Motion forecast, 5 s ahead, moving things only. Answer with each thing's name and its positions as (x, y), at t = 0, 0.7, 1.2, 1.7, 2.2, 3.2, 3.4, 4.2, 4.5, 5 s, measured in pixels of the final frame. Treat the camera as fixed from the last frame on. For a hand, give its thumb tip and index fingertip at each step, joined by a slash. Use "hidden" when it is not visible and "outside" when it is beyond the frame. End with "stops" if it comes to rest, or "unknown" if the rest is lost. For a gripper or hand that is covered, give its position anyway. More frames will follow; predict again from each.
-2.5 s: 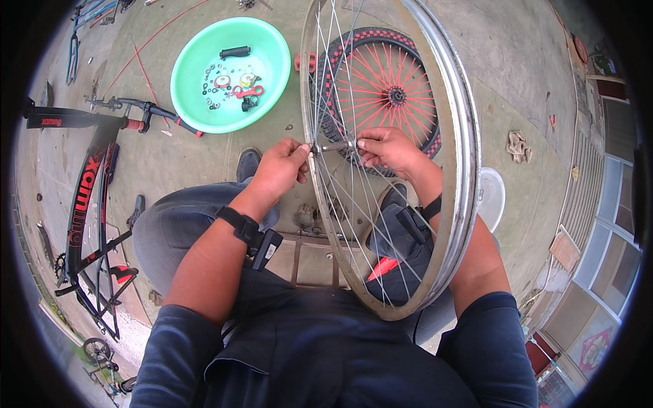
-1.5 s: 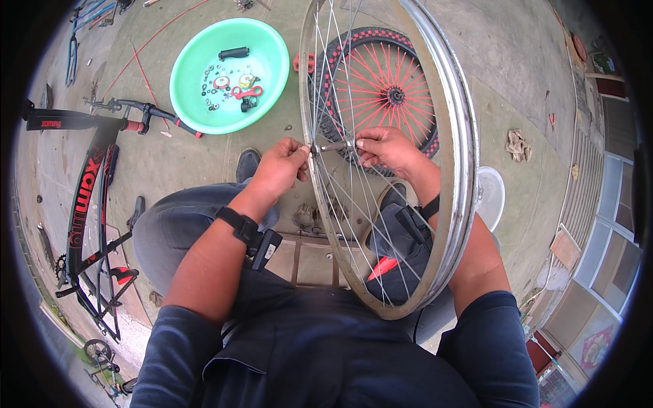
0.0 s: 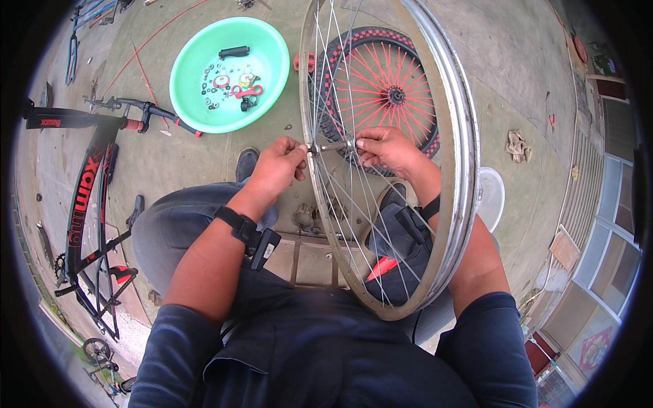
silver spoked bicycle wheel without tire: (335, 147) (334, 147) (335, 146) (335, 146) (335, 146) (336, 146) (334, 147) (313, 142) stops
left hand: (303, 140)/(304, 155) (304, 143)/(303, 159) (304, 144)/(303, 161) (304, 145)/(302, 161) (305, 143)/(303, 158) (307, 144)/(304, 155) (301, 143)/(299, 161) (280, 136)/(280, 151) (279, 134)/(279, 147) (284, 138)/(281, 147)
right hand: (359, 141)/(353, 141) (360, 138)/(353, 138) (360, 139)/(353, 139) (359, 140)/(353, 140) (361, 139)/(353, 140) (359, 142)/(354, 140) (359, 136)/(351, 137) (338, 139)/(333, 136) stops

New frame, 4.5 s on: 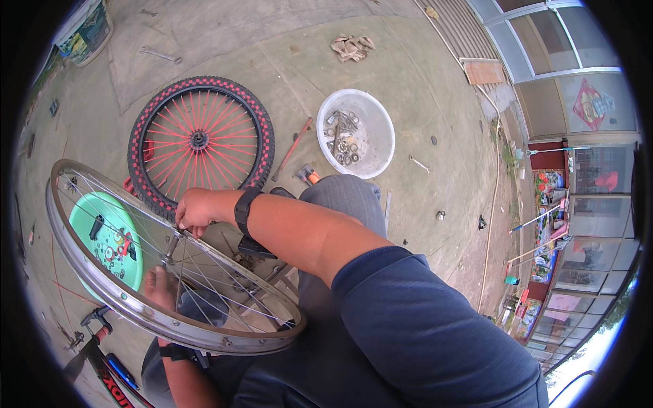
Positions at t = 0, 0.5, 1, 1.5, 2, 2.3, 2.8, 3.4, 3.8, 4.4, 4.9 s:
silver spoked bicycle wheel without tire: (172, 247) (171, 247) (172, 247) (172, 246) (173, 245) (173, 245) (174, 245) (175, 246) (184, 246) (187, 240) (189, 238)
left hand: (153, 265)/(163, 272) (157, 265)/(162, 271) (156, 265)/(163, 271) (156, 265)/(163, 272) (152, 266)/(165, 276) (154, 265)/(166, 275) (157, 266)/(166, 273) (160, 266)/(168, 274) (171, 268)/(174, 268) (168, 261)/(183, 272) (175, 263)/(179, 265)
right hand: (183, 226)/(181, 227) (183, 226)/(182, 228) (182, 227)/(181, 228) (183, 226)/(182, 227) (184, 225)/(183, 227) (184, 225)/(183, 226) (184, 226)/(183, 227) (186, 225)/(184, 225) (191, 222)/(188, 223) (191, 218)/(190, 219) (192, 220)/(197, 218)

